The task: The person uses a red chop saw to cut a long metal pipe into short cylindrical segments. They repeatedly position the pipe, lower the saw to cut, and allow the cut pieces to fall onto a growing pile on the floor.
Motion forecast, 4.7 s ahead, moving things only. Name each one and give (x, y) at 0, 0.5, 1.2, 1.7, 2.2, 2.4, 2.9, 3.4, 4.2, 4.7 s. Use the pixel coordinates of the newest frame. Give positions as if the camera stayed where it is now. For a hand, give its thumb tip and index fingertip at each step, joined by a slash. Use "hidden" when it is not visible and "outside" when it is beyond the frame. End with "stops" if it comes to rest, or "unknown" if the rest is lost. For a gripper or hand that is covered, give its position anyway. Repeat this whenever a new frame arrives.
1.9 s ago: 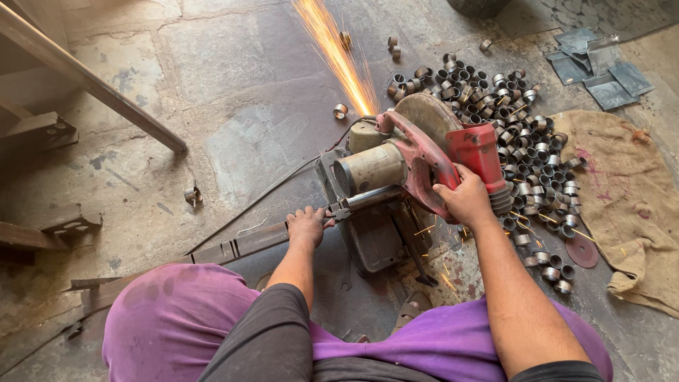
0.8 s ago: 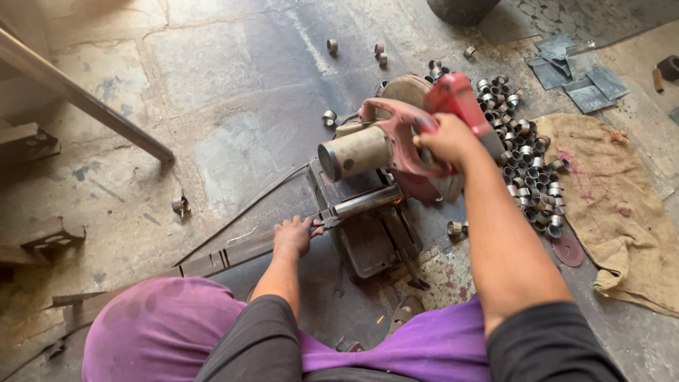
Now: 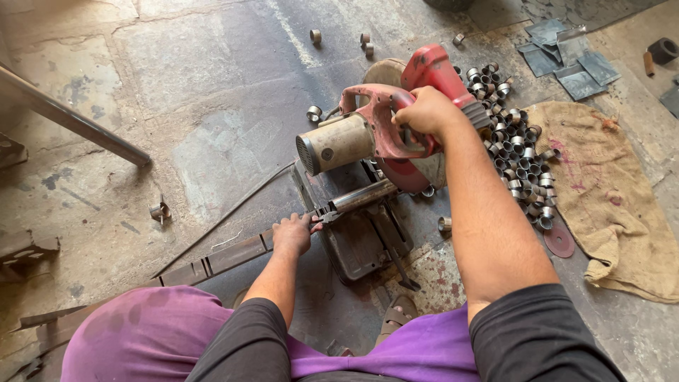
red chop saw: (389, 125) (393, 133) (393, 138) (394, 140) (396, 141) (395, 140) (396, 143) (397, 146) (398, 149) (398, 151)
right hand: (396, 122)/(398, 118) (402, 138)/(404, 130) (403, 145)/(408, 139) (403, 146)/(411, 140) (405, 147)/(412, 141) (405, 148)/(412, 141) (405, 149)/(411, 141) (406, 155)/(412, 144) (407, 164)/(413, 148) (408, 169)/(416, 151)

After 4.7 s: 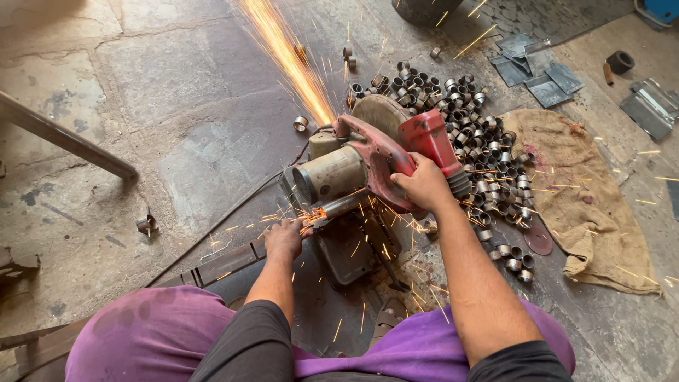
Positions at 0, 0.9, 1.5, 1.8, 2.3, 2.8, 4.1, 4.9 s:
red chop saw: (382, 159) (383, 164) (383, 167) (383, 168) (384, 169) (384, 169) (374, 136) (374, 138)
left hand: (299, 236)/(300, 227) (298, 235)/(299, 224) (296, 235)/(298, 223) (297, 236)/(299, 224) (302, 233)/(298, 224) (303, 232)/(299, 222) (311, 230)/(299, 223) (298, 237)/(296, 226)
right hand: (393, 177)/(399, 158) (394, 186)/(402, 168) (394, 189)/(402, 172) (394, 191)/(401, 173) (395, 192)/(400, 174) (396, 195)/(402, 176) (377, 132)/(379, 127) (379, 134)/(380, 126)

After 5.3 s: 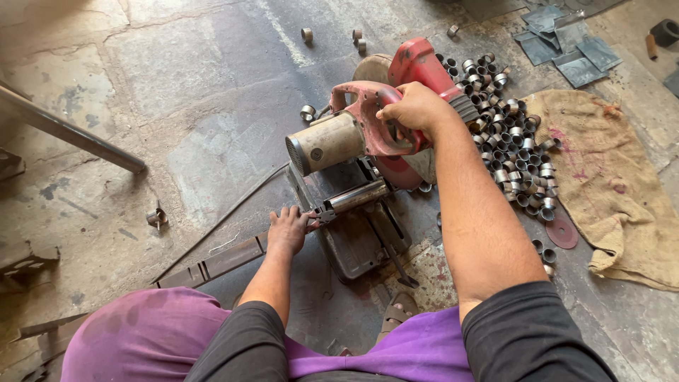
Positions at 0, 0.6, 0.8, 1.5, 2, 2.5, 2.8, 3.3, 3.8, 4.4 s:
red chop saw: (377, 123) (375, 122) (375, 123) (374, 125) (378, 132) (380, 133) stops
left hand: (311, 225)/(306, 215) (302, 228)/(305, 215) (306, 230)/(308, 216) (314, 227)/(317, 217) (312, 225)/(317, 218) (315, 222)/(316, 218) (318, 222)/(317, 217) (318, 221)/(316, 217) (325, 219)/(316, 217) (315, 222)/(316, 216)
right hand: (380, 118)/(382, 112) (379, 119)/(380, 113) (379, 120)/(381, 114) (383, 125)/(384, 121) (392, 139)/(395, 132) (392, 141)/(397, 134) (390, 141)/(396, 134) (389, 142)/(396, 134) (390, 144)/(396, 136) (391, 148)/(395, 137)

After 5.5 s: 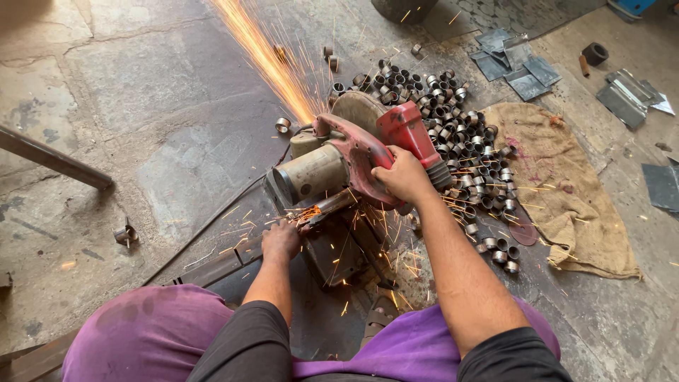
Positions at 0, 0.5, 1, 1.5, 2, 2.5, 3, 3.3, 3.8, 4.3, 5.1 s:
red chop saw: (363, 157) (366, 160) (369, 165) (369, 163) (368, 165) (368, 167) (367, 166) (367, 165) (369, 162) (353, 149) (347, 136)
metal pipe: (333, 204) (335, 202) (333, 203) (331, 202) (329, 201) (330, 203) (329, 202) (329, 202) (333, 201) (330, 201) (294, 188)
red-handled pliers: (304, 227) (305, 226) (306, 223) (308, 220) (305, 220) (305, 220) (306, 217) (306, 217) (309, 214) (298, 223) (272, 219)
left hand: (307, 230)/(298, 226) (299, 231)/(298, 227) (299, 230)/(294, 228) (301, 227)/(298, 224) (296, 231)/(295, 224) (302, 226)/(294, 223) (299, 227)/(295, 220) (299, 226)/(296, 219) (305, 219)/(299, 217) (287, 235)/(284, 228) (263, 244)/(258, 225)
right hand: (374, 172)/(377, 155) (375, 176)/(379, 157) (377, 182)/(382, 162) (380, 183)/(386, 164) (380, 187)/(388, 167) (380, 188)/(389, 168) (380, 188)/(389, 168) (380, 187)/(389, 167) (381, 190)/(390, 170) (357, 148)/(359, 139) (348, 125)/(350, 121)

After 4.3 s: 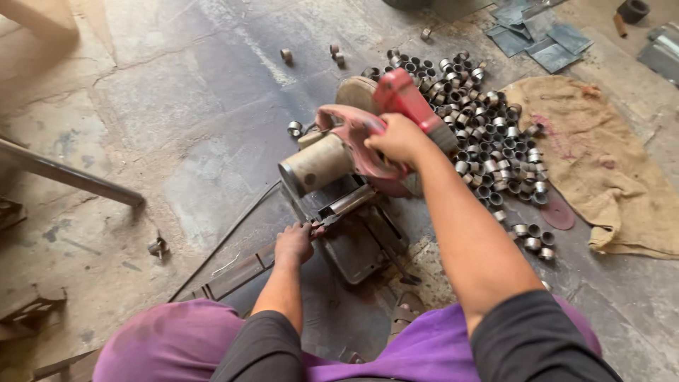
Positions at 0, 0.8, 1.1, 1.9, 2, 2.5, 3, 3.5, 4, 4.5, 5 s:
red chop saw: (365, 146) (356, 134) (354, 133) (357, 136) (359, 136) (355, 138) (355, 138) (354, 139) (361, 141) stops
metal pipe: (352, 201) (315, 190) (346, 184) (377, 210) (365, 203) (364, 203) (366, 203) (364, 201) stops
red-handled pliers: (323, 224) (297, 222) (324, 210) (344, 233) (337, 227) (335, 225) stops
left hand: (313, 236)/(310, 229) (290, 246)/(285, 228) (317, 225)/(313, 218) (327, 249)/(334, 237) (325, 246)/(326, 235) (323, 238)/(318, 227) (322, 241)/(321, 229) (323, 243)/(328, 234) (326, 233)/(329, 228) stops
right hand: (369, 145)/(371, 135) (355, 123)/(358, 119) (355, 123)/(358, 117) (356, 127)/(361, 119) (359, 128)/(362, 122) (360, 132)/(362, 128) (362, 133)/(363, 129) (363, 134)/(363, 128) (375, 141)/(377, 140) (376, 149)/(379, 147) (374, 148)/(377, 144)

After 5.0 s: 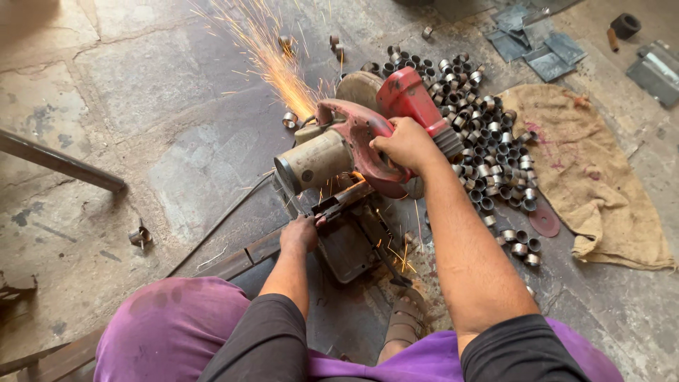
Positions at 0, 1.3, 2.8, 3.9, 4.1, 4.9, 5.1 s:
red chop saw: (364, 140) (370, 142) (375, 150) (375, 157) stops
right hand: (375, 145)/(378, 141) (375, 151)/(383, 144) (381, 166)/(387, 152) (386, 182)/(396, 157) (388, 183)/(395, 160) (390, 188)/(396, 166) (389, 187)/(395, 166)

